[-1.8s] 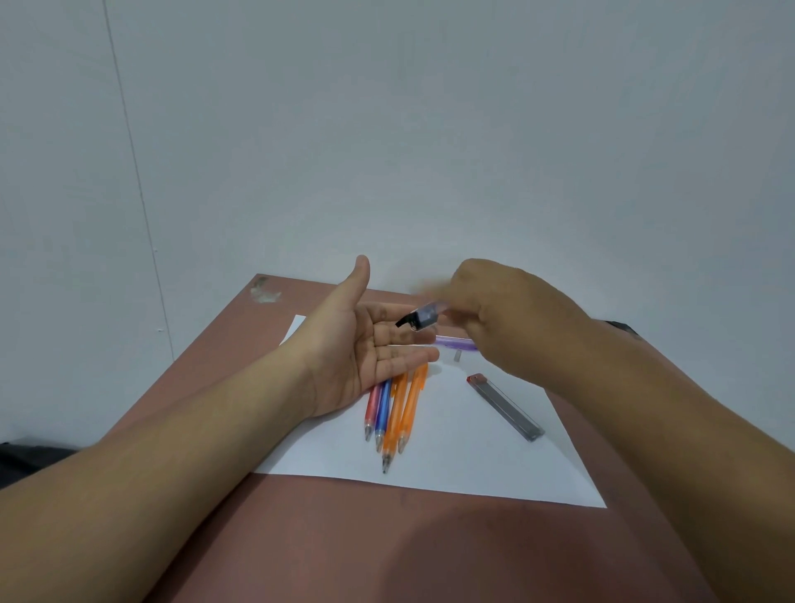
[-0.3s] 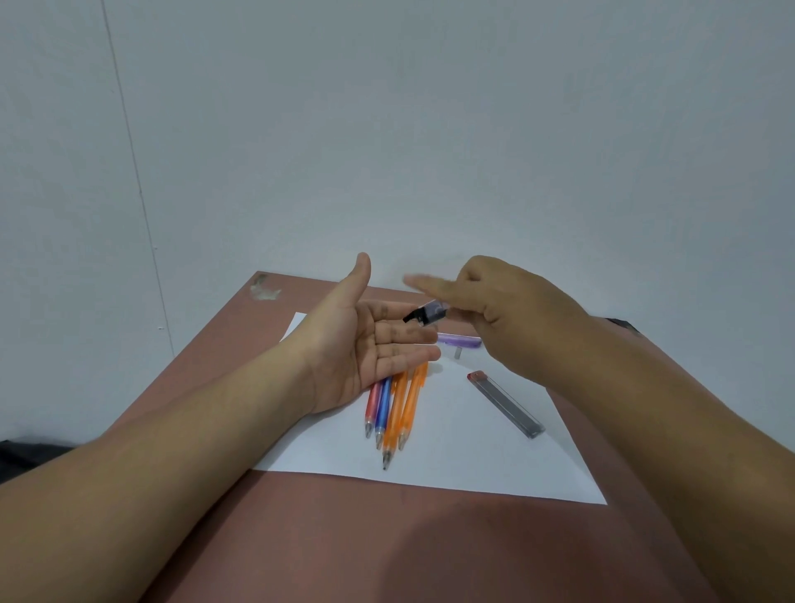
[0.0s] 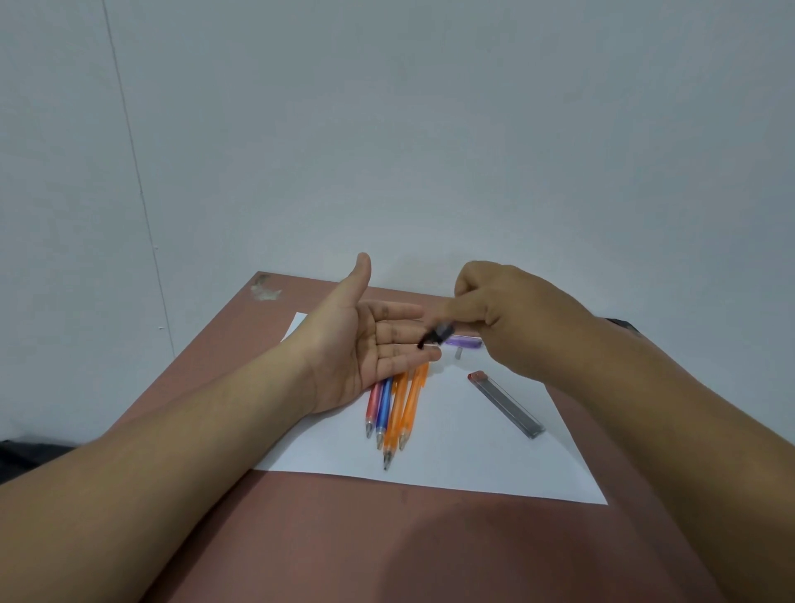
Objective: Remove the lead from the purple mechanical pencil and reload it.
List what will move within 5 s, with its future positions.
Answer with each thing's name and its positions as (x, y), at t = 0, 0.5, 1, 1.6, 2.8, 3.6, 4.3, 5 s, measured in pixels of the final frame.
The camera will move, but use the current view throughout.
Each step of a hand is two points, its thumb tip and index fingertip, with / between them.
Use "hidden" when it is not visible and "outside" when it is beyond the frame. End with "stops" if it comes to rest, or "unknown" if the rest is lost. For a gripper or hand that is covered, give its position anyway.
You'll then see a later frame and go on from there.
clear lead case with black cap: (442, 331) (438, 329) (446, 308) (448, 297) (455, 298) (452, 299) (453, 300) (476, 311)
left hand: (372, 256)/(427, 321) (369, 255)/(424, 320) (369, 253)/(424, 321) (370, 254)/(425, 320) (402, 322)/(428, 328) (420, 333)/(430, 338) (418, 326)/(425, 335) (402, 316)/(413, 327)
right hand: (476, 312)/(415, 303) (471, 311)/(407, 296) (461, 298)/(409, 239) (468, 290)/(415, 235) (475, 282)/(436, 261) (468, 288)/(436, 266) (468, 290)/(441, 265) (484, 307)/(471, 295)

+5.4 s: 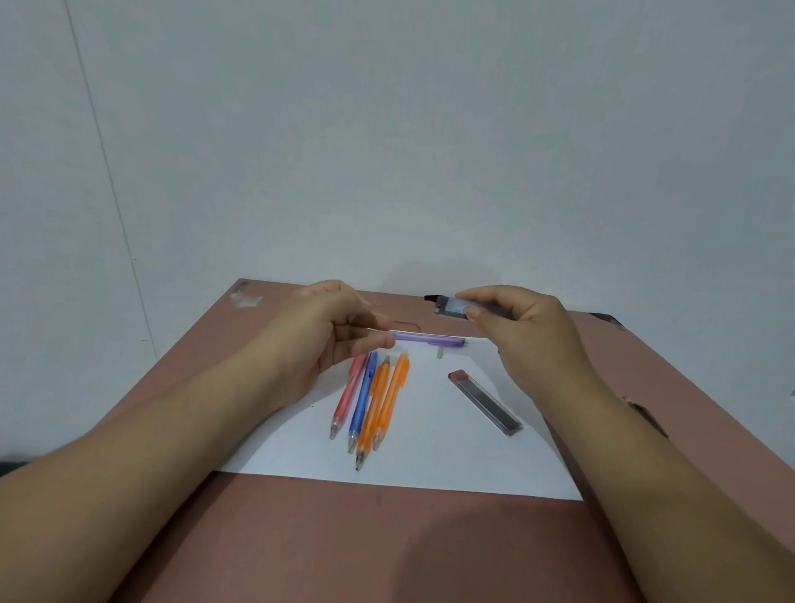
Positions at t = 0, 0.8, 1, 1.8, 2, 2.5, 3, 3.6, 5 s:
clear lead case with black cap: (465, 308) (439, 323) (432, 328) (444, 318) (446, 321) (437, 352) (437, 404) stops
thin pencil lead: hidden hidden hidden (408, 292) (409, 292) (400, 287) (388, 294) (412, 321) (476, 288)
left hand: (361, 306)/(370, 314) (395, 316)/(393, 326) (395, 315)/(396, 323) (372, 292)/(377, 306) (364, 293)/(369, 303) (363, 286)/(366, 294) (371, 290)/(375, 300) (400, 319)/(405, 320) (386, 316)/(394, 322)
right hand: (471, 305)/(458, 294) (441, 324)/(443, 318) (436, 327)/(437, 322) (443, 317)/(463, 268) (448, 319)/(458, 266) (439, 349)/(429, 308) (430, 382)/(402, 362) (428, 324)/(421, 315) (479, 297)/(473, 296)

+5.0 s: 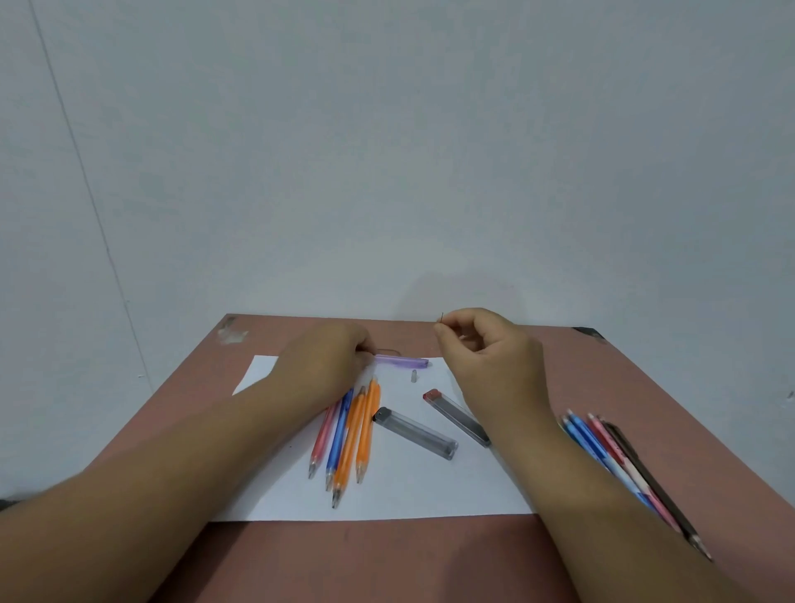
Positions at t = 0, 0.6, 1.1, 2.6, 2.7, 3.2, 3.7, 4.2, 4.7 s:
purple mechanical pencil: (391, 359) (367, 330) (376, 333) (378, 336) (378, 336) (379, 336) (376, 326) stops
thin pencil lead: (442, 318) (402, 314) (406, 324) hidden hidden hidden hidden hidden hidden
small clear pencil cap: (414, 375) (414, 375) (414, 375) (414, 375) (414, 375) (414, 375) (414, 375) (422, 343) (430, 310)
left hand: (364, 346)/(374, 350) (355, 329)/(364, 332) (359, 334)/(373, 336) (371, 335)/(384, 333) (370, 336)/(384, 330) (371, 336)/(379, 335) (366, 332)/(372, 332) stops
right hand: (445, 327)/(440, 327) (440, 309)/(438, 307) (428, 312)/(425, 306) (413, 330)/(406, 319) (411, 331)/(405, 318) (413, 331)/(407, 316) (427, 349)/(411, 335) (408, 366)/(398, 365) (445, 316)/(432, 308)

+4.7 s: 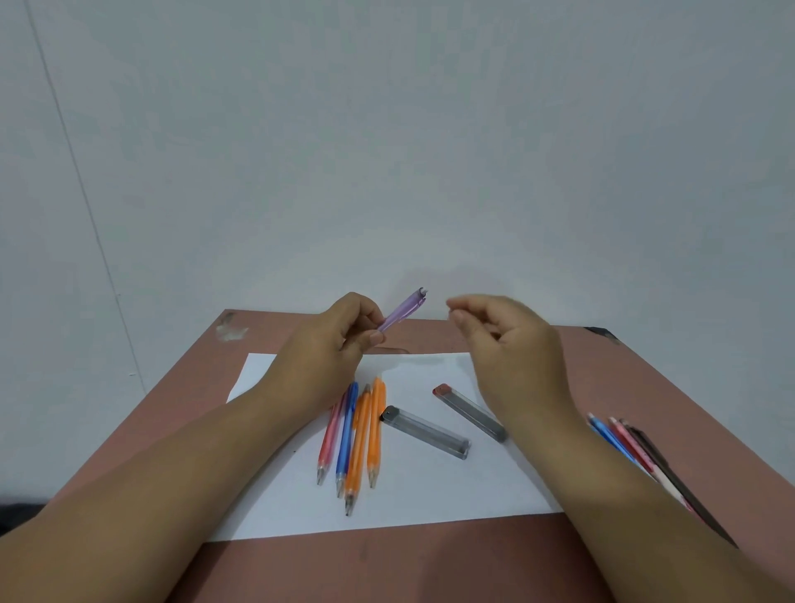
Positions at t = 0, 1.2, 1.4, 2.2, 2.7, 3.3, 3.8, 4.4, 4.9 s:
purple mechanical pencil: (388, 323) (397, 329) (406, 326) (500, 349) (501, 349) (501, 350) (502, 348) stops
small clear pencil cap: (450, 307) (445, 305) (456, 300) (561, 317) (562, 316) (561, 319) stops
left hand: (377, 329)/(380, 328) (382, 334)/(392, 329) (389, 334)/(400, 329) (413, 323)/(452, 375) (406, 321)/(444, 381) (412, 323)/(441, 387) (409, 326)/(448, 384) (393, 303)/(449, 379) (381, 291)/(448, 370)
right hand: (463, 314)/(450, 306) (456, 310)/(445, 290) (460, 303)/(461, 278) (549, 306)/(530, 309) (554, 305)/(525, 303) (555, 310)/(526, 299) (551, 309)/(524, 298) (555, 307)/(524, 296) (557, 310)/(531, 294)

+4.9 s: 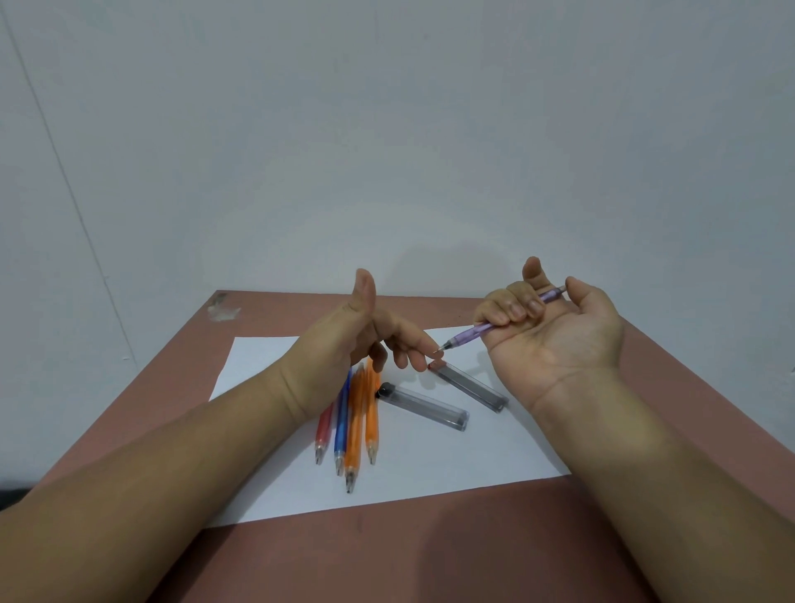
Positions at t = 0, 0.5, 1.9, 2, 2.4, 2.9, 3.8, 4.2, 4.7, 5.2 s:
left hand: (371, 259)/(443, 342) (378, 266)/(445, 345) (410, 325)/(436, 353) (401, 339)/(433, 353) (399, 338)/(431, 361) (397, 335)/(420, 358) (434, 362)/(443, 352) (438, 355)/(442, 349) (436, 349)/(443, 347) (436, 350)/(449, 351)
right hand: (554, 280)/(527, 263) (552, 282)/(529, 259) (554, 277)/(529, 259) (553, 280)/(530, 258) (549, 281)/(520, 260) (541, 289)/(514, 271) (543, 288)/(517, 268) (543, 287)/(520, 264) (555, 281)/(526, 265) (549, 285)/(523, 258)

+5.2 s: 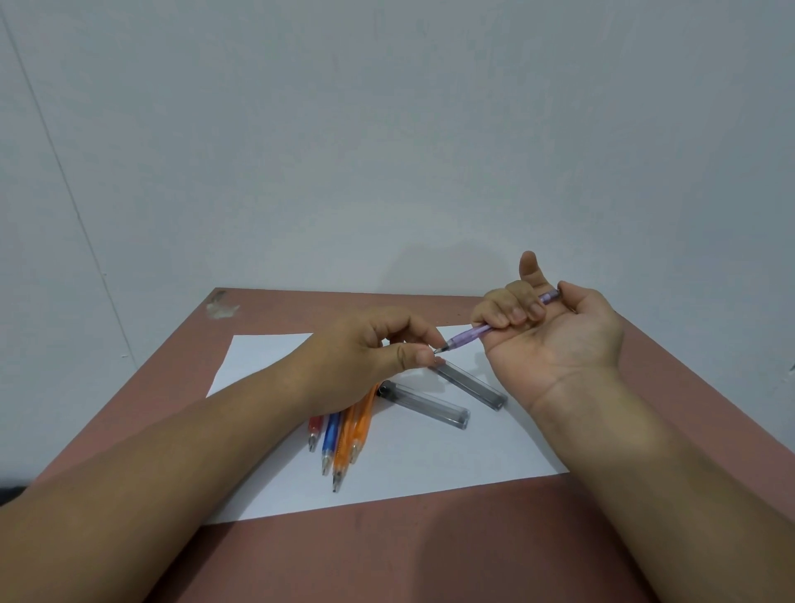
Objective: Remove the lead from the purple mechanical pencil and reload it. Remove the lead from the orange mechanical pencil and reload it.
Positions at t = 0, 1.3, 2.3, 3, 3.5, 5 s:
purple mechanical pencil: (501, 321) (529, 293) (724, 423) (696, 424) (673, 425) (673, 425)
small clear pencil cap: (556, 293) (497, 227) hidden hidden hidden hidden
orange mechanical pencil: (364, 415) (364, 415) (364, 415) (364, 415) (364, 415) (373, 302)
left hand: (435, 347)/(449, 348) (503, 406)/(489, 379) (562, 461)/(559, 406) (401, 337)/(400, 331) (354, 315)/(363, 327) (361, 309)/(372, 301)
right hand: (549, 283)/(522, 256) (487, 267)/(482, 284) (666, 406)/(655, 417) (514, 359)/(497, 360) (393, 349)/(368, 344) (418, 305)/(415, 305)

